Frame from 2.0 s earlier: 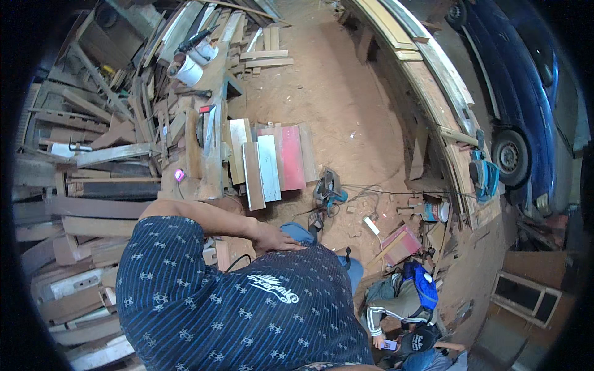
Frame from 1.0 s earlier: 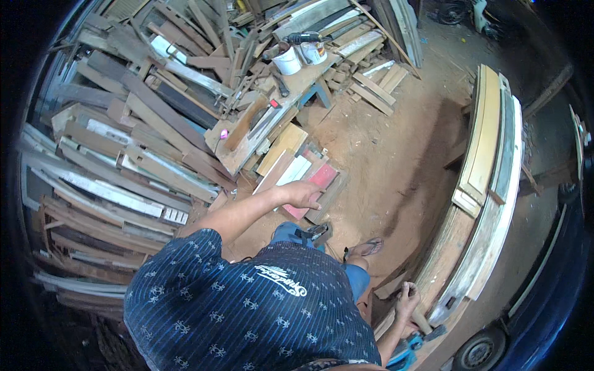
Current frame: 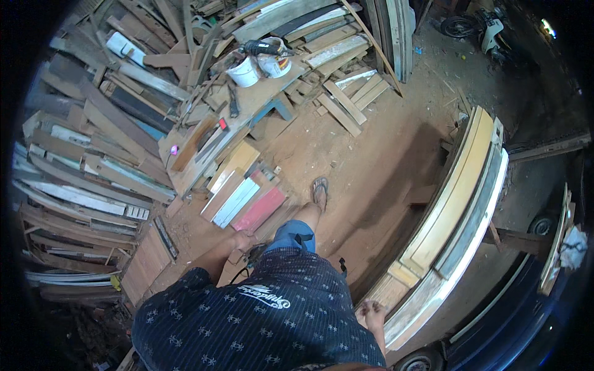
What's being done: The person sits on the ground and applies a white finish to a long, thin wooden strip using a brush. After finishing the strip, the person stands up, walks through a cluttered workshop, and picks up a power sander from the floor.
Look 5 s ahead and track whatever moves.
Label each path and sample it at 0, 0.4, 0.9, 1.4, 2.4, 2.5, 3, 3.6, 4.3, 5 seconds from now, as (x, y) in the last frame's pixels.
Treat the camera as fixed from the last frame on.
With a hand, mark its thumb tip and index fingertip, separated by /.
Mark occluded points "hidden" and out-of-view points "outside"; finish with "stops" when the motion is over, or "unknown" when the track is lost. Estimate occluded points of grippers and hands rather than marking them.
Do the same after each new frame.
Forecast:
long notched yellowish plank: hidden hidden hidden (491, 145) (491, 145) (491, 145) (491, 145) (486, 142) (511, 100) (501, 26)
left hand: (255, 237)/(252, 237) (269, 138)/(267, 142) (308, 117)/(303, 119) (361, 77)/(359, 79) (404, 38)/(403, 42) (404, 40)/(402, 42) (444, 46)/(439, 45) (453, 56)/(449, 55) (466, 56)/(465, 56) (506, 32)/(507, 37)
right hand: (366, 300)/(362, 305) (373, 170)/(373, 170) (413, 146)/(414, 146) (453, 155)/(451, 156) (480, 104)/(476, 106) (481, 106)/(477, 107) (502, 131)/(499, 132) (478, 163)/(481, 169) (512, 106)/(508, 108) (506, 52)/(514, 55)

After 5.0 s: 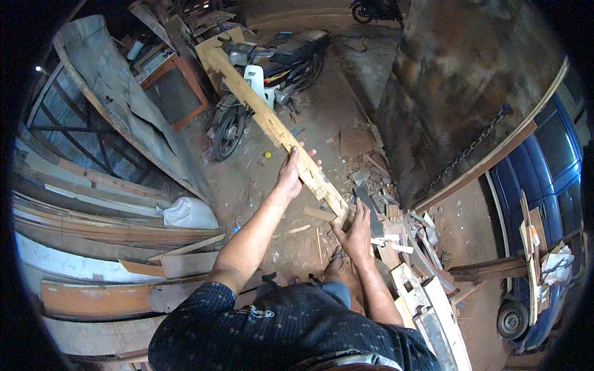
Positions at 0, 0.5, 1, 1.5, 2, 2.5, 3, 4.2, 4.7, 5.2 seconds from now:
long notched yellowish plank: (274, 127) (271, 153) (335, 194) (375, 204) (371, 191) (373, 216) stops
short thin wooden stick: (377, 166) (377, 166) (377, 166) (377, 166) (377, 166) (377, 166) (365, 156) (389, 186) stops
left hand: (295, 148)/(303, 144) (278, 155)/(286, 151) (258, 234)/(260, 241) (275, 224)/(272, 227) (335, 183)/(333, 180) (331, 156)/(329, 151) (327, 161)/(324, 159) (290, 163)/(289, 163) (324, 161)/(324, 161) (333, 172)/(333, 172)
right hand: (338, 221)/(354, 203) (326, 241)/(344, 218) (361, 251)/(371, 248) (395, 237)/(400, 236) (387, 190)/(392, 192) (383, 186)/(389, 185) (369, 176)/(372, 174) (373, 201)/(373, 208) (387, 253)/(380, 255) (396, 261)/(388, 265)

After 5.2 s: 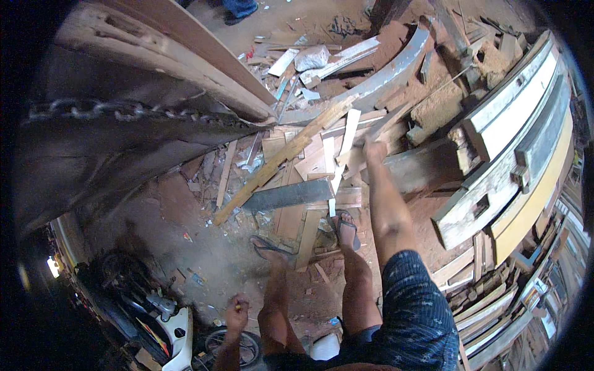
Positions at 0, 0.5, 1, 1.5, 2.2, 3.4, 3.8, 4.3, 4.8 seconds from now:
short brown wooden beam: (376, 141) (360, 159) stops
rough pale wooden board: hidden hidden hidden (287, 71) (287, 78) (347, 46) (360, 89) (384, 122) (384, 122)
left hand: (245, 301)/(245, 297) (269, 230)/(264, 219) (304, 192)/(299, 185) (298, 86)/(289, 81) (291, 93)/(282, 91) (311, 79)/(314, 78) (314, 133)/(319, 130) (273, 230)/(268, 223) (240, 260)/(240, 272)
right hand: (365, 136)/(371, 147) (329, 201)/(327, 206) (488, 113)/(496, 105) (489, 119)/(497, 106) (491, 122)/(499, 109) (489, 119)/(496, 105) (485, 117)/(494, 106) (483, 118)/(494, 111) (436, 244)/(440, 241)

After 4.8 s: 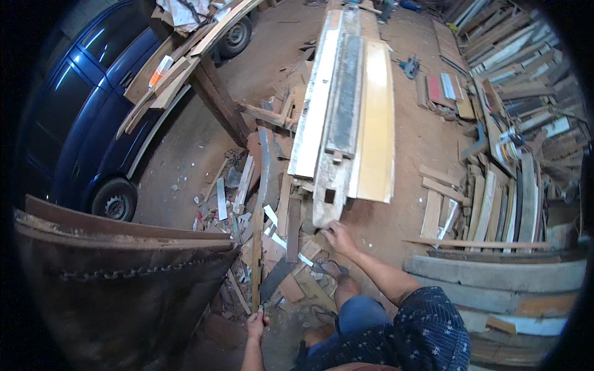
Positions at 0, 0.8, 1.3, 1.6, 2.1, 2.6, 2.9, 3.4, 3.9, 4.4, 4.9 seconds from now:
left hand: (261, 309)/(265, 316) (258, 354)/(257, 360) (314, 305)/(310, 310) (394, 272)/(385, 270) (370, 256)/(364, 260) (387, 168)/(378, 170) (412, 68)/(406, 72) (387, 81)/(383, 85) (384, 40)/(382, 43) (373, 4)/(370, 6) outside
right hand: (324, 231)/(327, 228) (398, 328)/(399, 329) (420, 301)/(418, 303) (431, 294)/(427, 299) (448, 269)/(448, 269) (470, 180)/(467, 181) (470, 193)/(468, 193) (456, 110)/(454, 114) (436, 49)/(435, 51) (440, 64)/(438, 66) (404, 32)/(403, 33)

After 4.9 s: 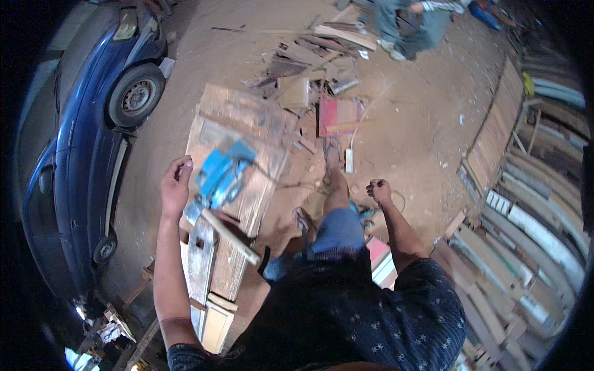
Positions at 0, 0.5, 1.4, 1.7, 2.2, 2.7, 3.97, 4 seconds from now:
long thin wooden strip: (304, 73) (304, 73) (309, 78) (345, 95) (369, 136) (384, 86) (432, 190) (435, 197)
left hand: (189, 164)/(189, 159) (213, 98)/(206, 94) (210, 95)/(204, 95) (210, 94)/(204, 93) (208, 96)/(203, 94) (207, 94)/(203, 93) (241, 108)/(237, 99) (246, 113)/(243, 104)
right hand: (372, 181)/(370, 183) (312, 89)/(315, 84) (319, 80)/(319, 80) (389, 96)/(389, 90) (445, 154)/(448, 147) (414, 152)/(419, 152) (406, 246)/(404, 247) (409, 247)/(406, 248)

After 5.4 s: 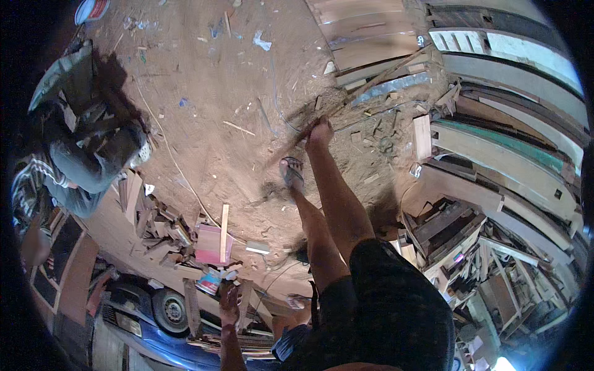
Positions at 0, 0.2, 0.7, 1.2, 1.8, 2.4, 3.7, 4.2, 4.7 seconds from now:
long thin wooden strip: (348, 100) (366, 146) (457, 232) (380, 368) (378, 316) (364, 261) (391, 336) (402, 338) (444, 291)
teal circular saw: (319, 257) (319, 257) (319, 257) (319, 257) (319, 257) (317, 252) (320, 357) (323, 360) (348, 357)
left hand: (234, 291)/(234, 287) (227, 291)/(227, 283) (238, 268)/(234, 241) (373, 368)/(394, 353) (377, 324)/(383, 311) (366, 266)/(359, 262) (394, 338)/(384, 331) (397, 343)/(395, 335) (435, 296)/(433, 283)
right hand: (325, 114)/(318, 114) (350, 169)/(341, 174) (399, 295)/(398, 295) outside/(371, 368) (346, 340)/(351, 342) (311, 241)/(310, 237) (320, 364)/(318, 361) (326, 369)/(325, 366) (352, 369)/(350, 366)

